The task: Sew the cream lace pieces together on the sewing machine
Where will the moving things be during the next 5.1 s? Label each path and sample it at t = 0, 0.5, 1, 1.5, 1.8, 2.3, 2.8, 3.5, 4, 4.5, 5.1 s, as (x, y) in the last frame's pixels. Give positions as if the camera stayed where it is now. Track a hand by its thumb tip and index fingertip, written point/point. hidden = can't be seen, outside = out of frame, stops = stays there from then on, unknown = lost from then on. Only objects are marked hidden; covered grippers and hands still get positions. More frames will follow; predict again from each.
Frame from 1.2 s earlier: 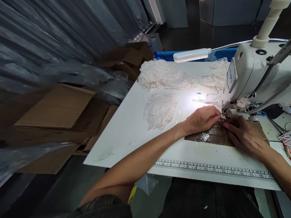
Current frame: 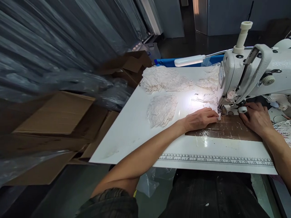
blue thread snips: (245, 115) (242, 120) (222, 112) (221, 111) (220, 110) (231, 114) (244, 119) (253, 121) stops
left hand: (214, 118)/(217, 122) (218, 115)/(216, 108) (215, 113)/(214, 103) (214, 112)/(214, 103) (214, 112)/(214, 103) (215, 114)/(215, 103) (215, 113)/(213, 114) (214, 120)/(212, 119) (214, 115)/(213, 118) (214, 115)/(213, 118) (214, 119)/(214, 120)
right hand: (240, 109)/(238, 107) (233, 117)/(235, 121) (220, 113)/(222, 112) (219, 113)/(222, 112) (217, 110)/(220, 111) (216, 117)/(218, 118) (235, 117)/(232, 115) (230, 117)/(222, 113) (228, 118)/(222, 115) (227, 120)/(218, 115) (225, 122)/(217, 118)

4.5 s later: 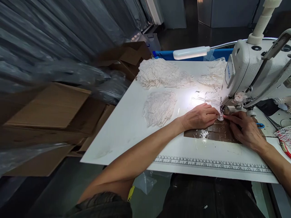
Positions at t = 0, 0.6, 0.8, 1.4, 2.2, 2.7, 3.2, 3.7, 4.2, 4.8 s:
cream lace piece: (213, 102) (213, 102) (213, 101) (212, 100) (211, 100) (211, 99) (211, 96) (212, 97) (212, 97) (212, 93)
left hand: (217, 117)/(216, 119) (217, 121)/(216, 121) (217, 123)/(216, 122) (216, 123)/(216, 119) (216, 123)/(218, 112) (216, 118)/(218, 109) (219, 118)/(221, 109) (216, 112)/(217, 107) (215, 108)/(219, 106) (216, 104)/(216, 99)
right hand: (231, 122)/(222, 116) (229, 124)/(220, 119) (228, 124)/(220, 119) (228, 124)/(221, 116) (235, 109)/(234, 117) (238, 117)/(237, 117) (235, 122)/(231, 117) (237, 121)/(233, 117) stops

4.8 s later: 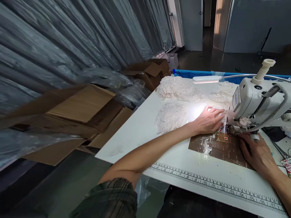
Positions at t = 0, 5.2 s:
left hand: (222, 122)/(222, 117) (210, 142)/(213, 135)

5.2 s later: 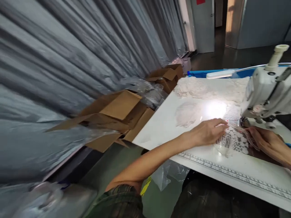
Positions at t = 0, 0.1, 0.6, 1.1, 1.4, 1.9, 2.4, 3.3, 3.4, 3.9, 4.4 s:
cream lace piece: (233, 134) (230, 133) (233, 129) (228, 125) (228, 126) (231, 126) (229, 125) (229, 123) (229, 123) (229, 123) (228, 120)
left hand: (224, 131)/(227, 126) (239, 145)/(239, 136) (239, 134)/(238, 126) (240, 137)/(241, 134) (237, 136)/(237, 138) (239, 135)/(239, 138) (238, 135)/(236, 138) (237, 135)/(235, 135) (238, 136)/(237, 132) (238, 136)/(236, 130) (236, 131)/(240, 128)

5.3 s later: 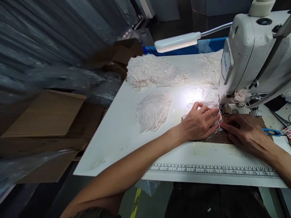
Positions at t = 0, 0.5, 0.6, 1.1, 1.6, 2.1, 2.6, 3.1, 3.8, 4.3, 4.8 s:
cream lace piece: (207, 110) (208, 110) (208, 109) (209, 108) (209, 108) (208, 106) (208, 106) (208, 106) (207, 101) stops
left hand: (218, 125)/(220, 117) (217, 124)/(220, 118) (217, 123)/(220, 117) (217, 123)/(219, 117) (217, 124)/(219, 116) (217, 123)/(220, 117) (218, 123)/(219, 116) (219, 122)/(218, 115) (219, 115)/(217, 108) (218, 117)/(218, 116) (217, 118)/(220, 117)
right hand: (230, 129)/(220, 126) (230, 129)/(221, 126) (230, 129)/(220, 125) (229, 129)/(219, 125) (230, 126)/(218, 121) (228, 128)/(219, 121) (229, 127)/(220, 122) (228, 127)/(219, 120) (231, 121)/(225, 112) (238, 119)/(231, 114) (238, 119)/(230, 114)

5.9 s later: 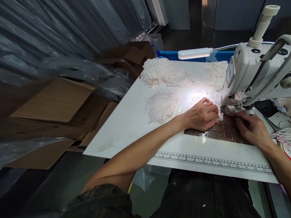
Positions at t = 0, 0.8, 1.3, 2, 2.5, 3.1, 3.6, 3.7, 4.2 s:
blue thread snips: hidden (241, 129) (233, 125) (226, 112) (223, 111) (237, 112) (252, 114) (256, 114) (256, 114)
left hand: (217, 119)/(217, 120) (221, 115)/(221, 107) (219, 111)/(219, 104) (216, 111)/(219, 104) (216, 111)/(219, 104) (217, 117)/(216, 112) (220, 117)/(220, 118) (221, 118)/(220, 119) (219, 116)/(220, 117)
right hand: (238, 118)/(232, 118) (239, 130)/(237, 131) (224, 124)/(225, 122) (224, 112)/(229, 116) (220, 112)/(225, 111) (227, 118)/(228, 124) (236, 115)/(233, 117) (234, 116)/(231, 118) (235, 117)/(230, 118)

